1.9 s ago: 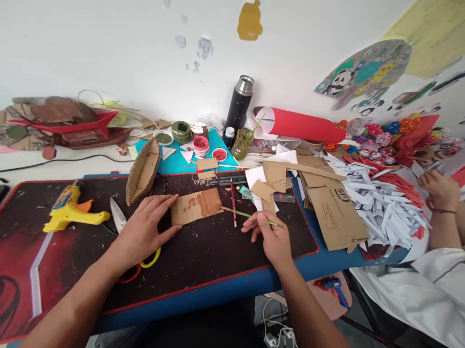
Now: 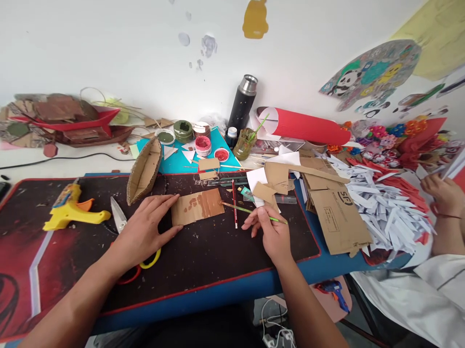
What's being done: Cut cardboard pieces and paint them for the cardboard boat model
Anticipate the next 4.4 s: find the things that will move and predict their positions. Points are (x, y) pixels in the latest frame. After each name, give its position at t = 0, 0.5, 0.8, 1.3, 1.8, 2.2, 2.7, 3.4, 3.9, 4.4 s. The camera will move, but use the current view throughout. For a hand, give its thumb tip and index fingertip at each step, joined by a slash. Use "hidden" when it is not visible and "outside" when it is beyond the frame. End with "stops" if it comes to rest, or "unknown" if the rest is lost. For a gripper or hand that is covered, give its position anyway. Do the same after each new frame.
green-handled paintbrush: (250, 212) (257, 222) (251, 223) (244, 225) (239, 219) (240, 211) (240, 208) (235, 209) (234, 205) (240, 215)
right hand: (259, 206)/(249, 220) (264, 215)/(254, 230) (258, 217)/(248, 231) (253, 217)/(244, 232) (248, 213)/(238, 226) (250, 203)/(240, 214) (249, 202)/(240, 213) (241, 203)/(233, 216) (239, 199)/(232, 211) (245, 207)/(237, 220)

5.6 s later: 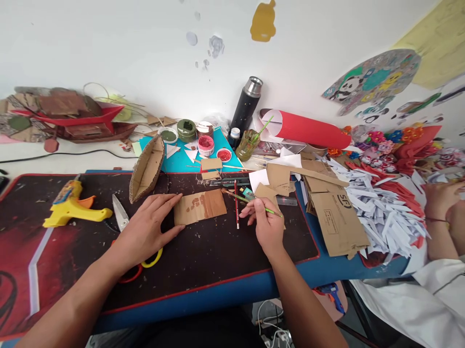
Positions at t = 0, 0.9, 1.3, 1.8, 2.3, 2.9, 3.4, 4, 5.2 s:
green-handled paintbrush: (249, 202) (245, 217) (249, 216) (246, 212) (252, 215) (250, 219) (234, 207) (233, 216) (230, 213)
right hand: (256, 197)/(246, 207) (250, 210)/(239, 223) (256, 210)/(245, 222) (252, 206)/(242, 218) (260, 209)/(250, 221) (256, 212)/(246, 224) (232, 201)/(224, 212) (234, 213)/(226, 226) (229, 207)/(220, 221)

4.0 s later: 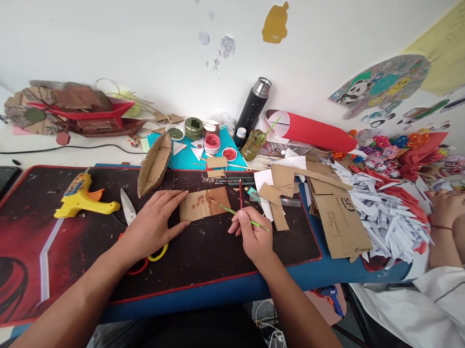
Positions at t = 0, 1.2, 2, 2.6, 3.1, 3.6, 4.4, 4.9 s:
green-handled paintbrush: (238, 215) (236, 211) (233, 208) (236, 211) (238, 211) (231, 209) (218, 214) (233, 218)
right hand: (240, 211)/(231, 223) (235, 206)/(226, 219) (233, 205)/(226, 221) (239, 207)/(231, 223) (240, 206)/(232, 222) (231, 206)/(224, 220) (217, 212)/(212, 226) (235, 215)/(228, 232)

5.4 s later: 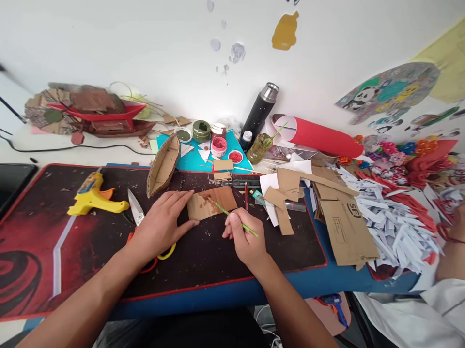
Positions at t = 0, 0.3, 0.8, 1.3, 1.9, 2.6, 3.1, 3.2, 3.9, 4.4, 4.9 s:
green-handled paintbrush: (232, 217) (239, 230) (239, 234) (240, 233) (247, 231) (251, 233) (248, 231) (255, 230) (252, 231) (252, 231) (244, 235)
right hand: (232, 213)/(225, 228) (240, 226)/(233, 241) (241, 231)/(233, 248) (242, 229)/(234, 245) (252, 226)/(243, 244) (258, 227)/(249, 245) (254, 226)/(245, 243) (262, 224)/(252, 241) (260, 225)/(250, 243) (258, 225)/(249, 242) (251, 229)/(242, 248)

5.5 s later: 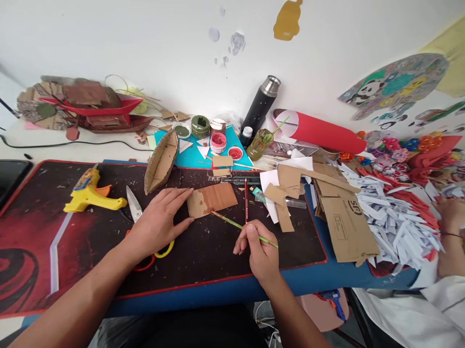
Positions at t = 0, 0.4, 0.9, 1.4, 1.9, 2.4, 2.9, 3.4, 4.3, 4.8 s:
green-handled paintbrush: (244, 229) (240, 226) (234, 224) (230, 223) (227, 223) (225, 221) (224, 220) (221, 216) (219, 215) (220, 225)
right hand: (249, 222)/(240, 239) (246, 220)/(237, 239) (237, 220)/(229, 236) (234, 218)/(225, 238) (229, 221)/(222, 237) (226, 223)/(220, 238) (222, 220)/(219, 237) (220, 217)/(217, 234) (218, 215)/(217, 235) (220, 226)/(218, 246)

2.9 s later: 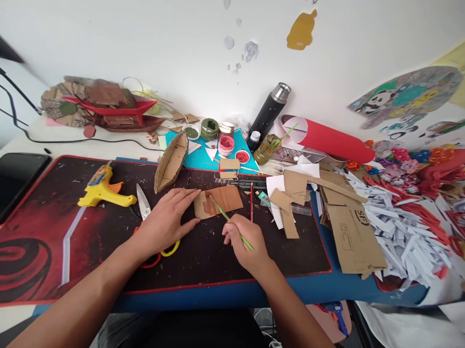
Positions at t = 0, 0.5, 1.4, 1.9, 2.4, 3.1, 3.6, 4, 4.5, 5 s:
green-handled paintbrush: (230, 222) (227, 218) (226, 218) (227, 227) (230, 237) (241, 241) (248, 236) (245, 236) (248, 237) (240, 238)
right hand: (229, 223)/(224, 239) (227, 219)/(223, 236) (225, 218)/(222, 237) (227, 228)/(224, 248) (231, 239)/(228, 263) (244, 238)/(239, 262) (251, 233)/(241, 252) (247, 234)/(238, 253) (252, 232)/(244, 252) (243, 235)/(233, 255)

